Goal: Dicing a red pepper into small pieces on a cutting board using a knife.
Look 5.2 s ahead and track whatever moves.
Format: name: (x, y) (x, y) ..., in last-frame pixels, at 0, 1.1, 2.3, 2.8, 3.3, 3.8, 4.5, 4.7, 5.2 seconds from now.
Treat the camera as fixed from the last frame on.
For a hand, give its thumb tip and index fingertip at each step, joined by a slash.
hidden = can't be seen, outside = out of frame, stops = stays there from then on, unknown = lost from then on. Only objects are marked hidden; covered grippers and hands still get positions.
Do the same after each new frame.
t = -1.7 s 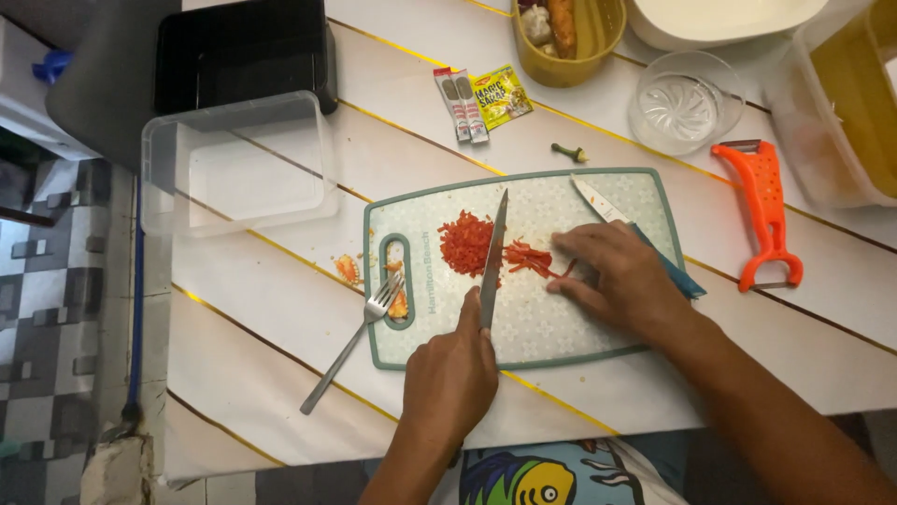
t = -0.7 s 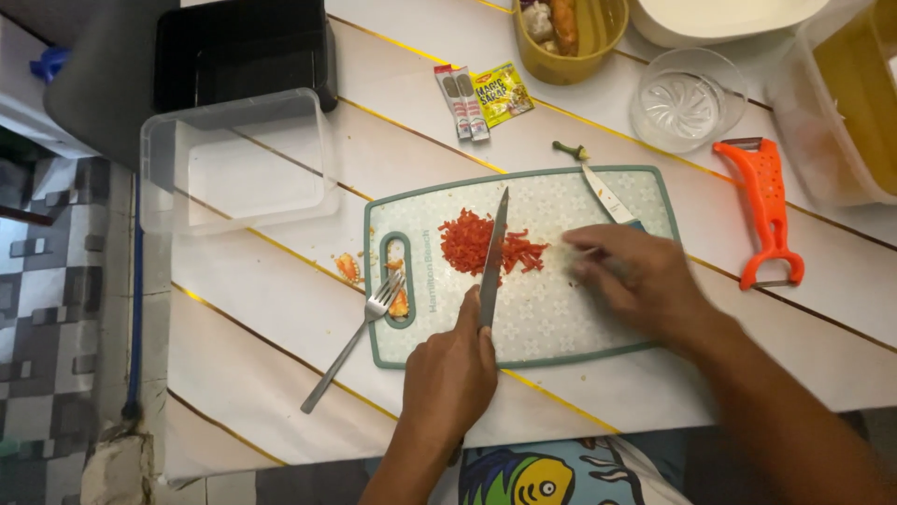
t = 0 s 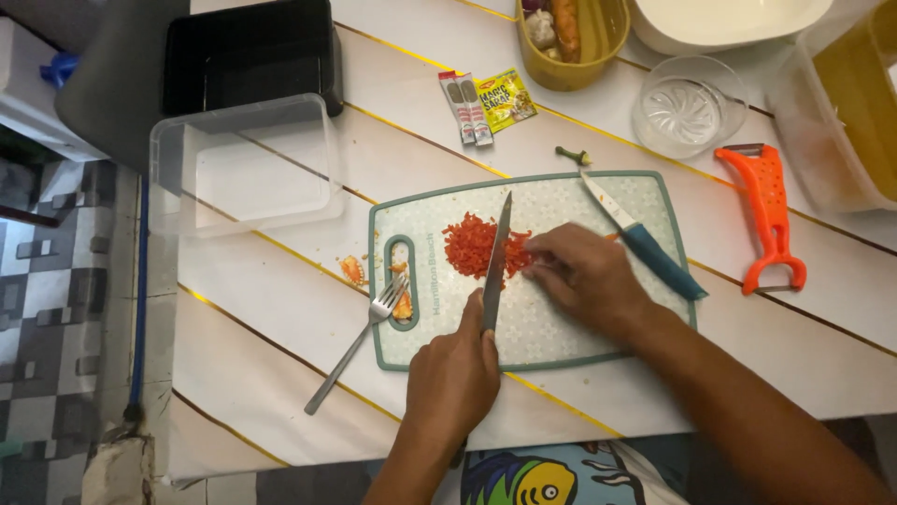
left hand: (488, 338)/(478, 296) (488, 338)/(478, 296) (486, 354)/(480, 301) (484, 346)/(478, 296) (485, 356)/(481, 298) (490, 342)/(480, 296) (479, 358)/(486, 297) (485, 338)/(486, 290) (485, 352)/(489, 296)
right hand: (525, 267)/(528, 250) (510, 267)/(516, 235) (513, 253)/(520, 262) (515, 252)/(520, 263) (514, 254)/(523, 265) (519, 250)/(523, 260) (521, 252)/(526, 261) (520, 253)/(527, 264) (533, 254)/(527, 260)

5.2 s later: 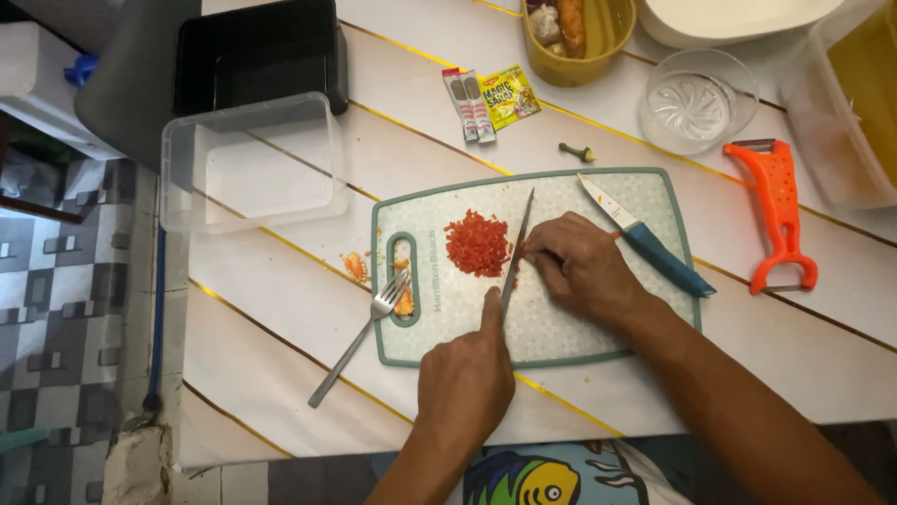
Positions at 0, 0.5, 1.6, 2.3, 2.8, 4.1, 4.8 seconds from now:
bunch of red pepper strips: (526, 252) (523, 250) (545, 253) (527, 252) stops
right hand: (535, 251)/(530, 257) (529, 249)/(531, 255) (536, 272)/(529, 241) (529, 270)/(531, 237) (528, 255)/(525, 240) (523, 256)/(516, 249) (523, 251)/(526, 256)

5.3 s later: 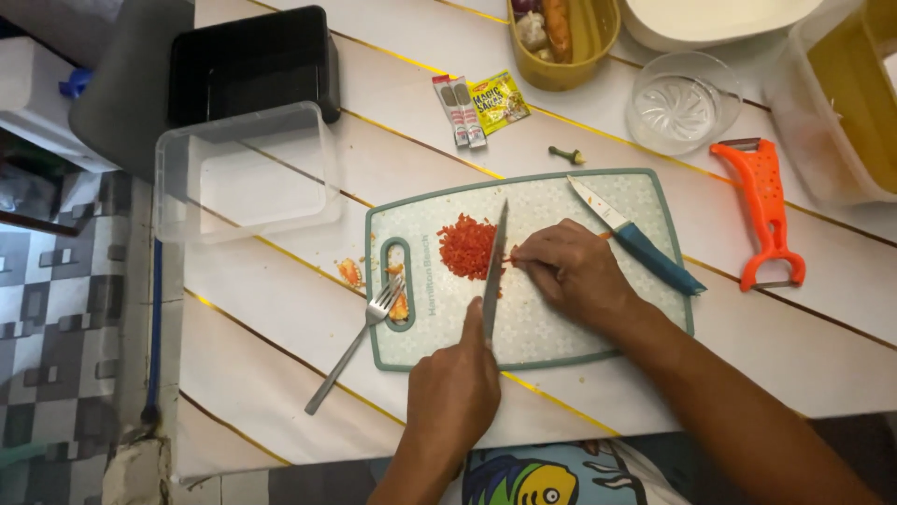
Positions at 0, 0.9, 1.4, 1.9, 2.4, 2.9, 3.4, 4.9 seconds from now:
long steel kitchen knife: (492, 290) (499, 293) (494, 283) (504, 283) (507, 276) (502, 285) stops
bunch of red pepper strips: (512, 258) (515, 256) (518, 252) (516, 253) (517, 253) (528, 259) (530, 258) (523, 257)
left hand: (488, 348)/(476, 300) (481, 363)/(483, 303) (484, 348)/(477, 293) (487, 350)/(486, 297) (485, 334)/(488, 280) (495, 339)/(487, 299) stops
right hand: (517, 258)/(510, 259) (520, 255)/(510, 256) (525, 252)/(518, 253) (520, 256)/(518, 255) (521, 254)/(518, 256) (540, 257)/(541, 247) (580, 278)/(589, 224) (514, 267)/(514, 248)

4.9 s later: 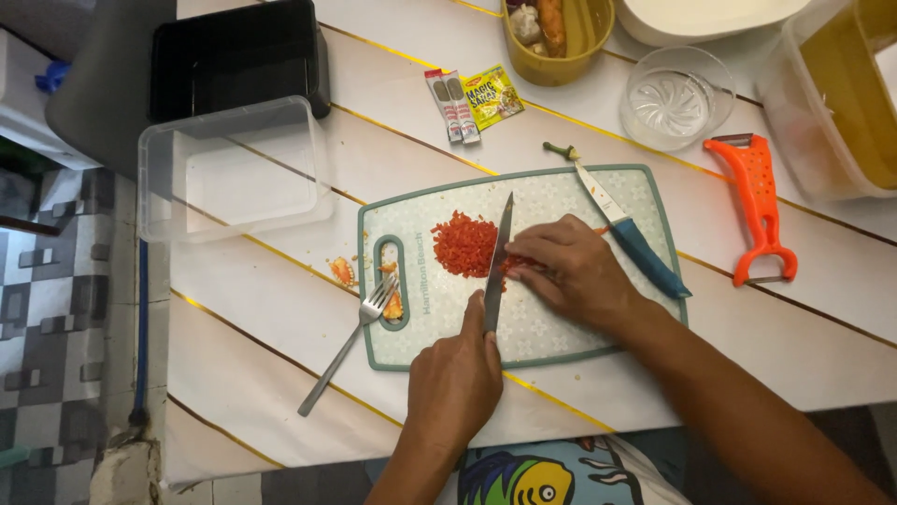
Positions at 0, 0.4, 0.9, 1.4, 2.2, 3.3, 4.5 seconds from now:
right hand: (508, 269)/(507, 250) (514, 271)/(513, 244) (513, 260)/(513, 260) (514, 257)/(516, 262) (515, 254)/(520, 259) (527, 277)/(523, 244) (508, 262)/(502, 247)

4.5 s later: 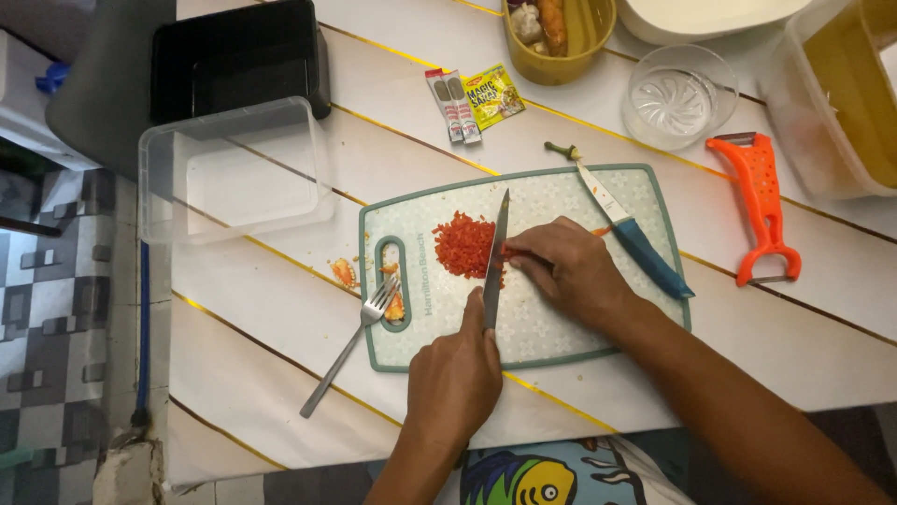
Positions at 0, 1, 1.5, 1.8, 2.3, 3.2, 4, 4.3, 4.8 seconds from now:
right hand: (511, 259)/(505, 245) (512, 260)/(508, 252) (509, 260)/(504, 256) (509, 257)/(506, 256) (515, 257)/(512, 263) (510, 262)/(510, 261) (536, 248)/(515, 234) (524, 276)/(525, 237) (535, 263)/(531, 238)

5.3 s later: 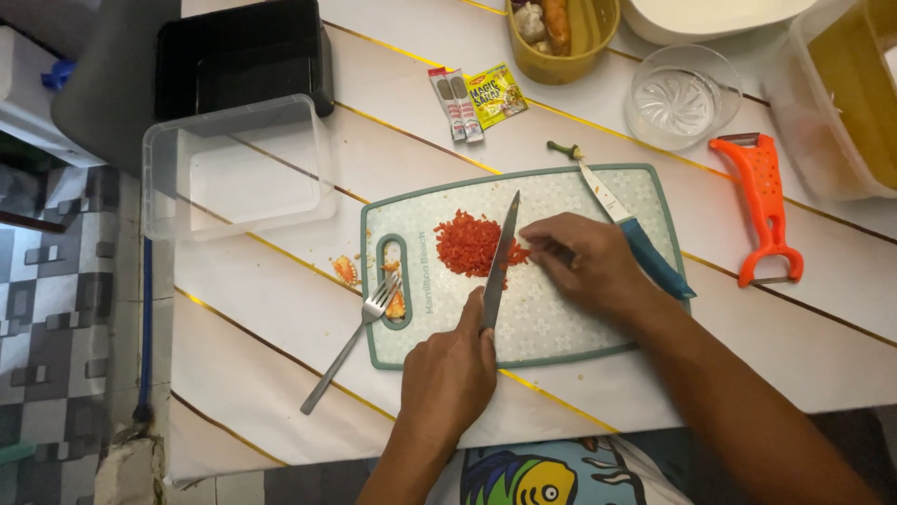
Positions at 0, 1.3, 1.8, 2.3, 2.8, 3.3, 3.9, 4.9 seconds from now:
right hand: (536, 251)/(525, 235) (508, 259)/(508, 256) (514, 251)/(519, 258) (520, 253)/(517, 257) (521, 254)/(518, 256) (520, 250)/(522, 258) (522, 256)/(517, 251) (525, 257)/(523, 258)

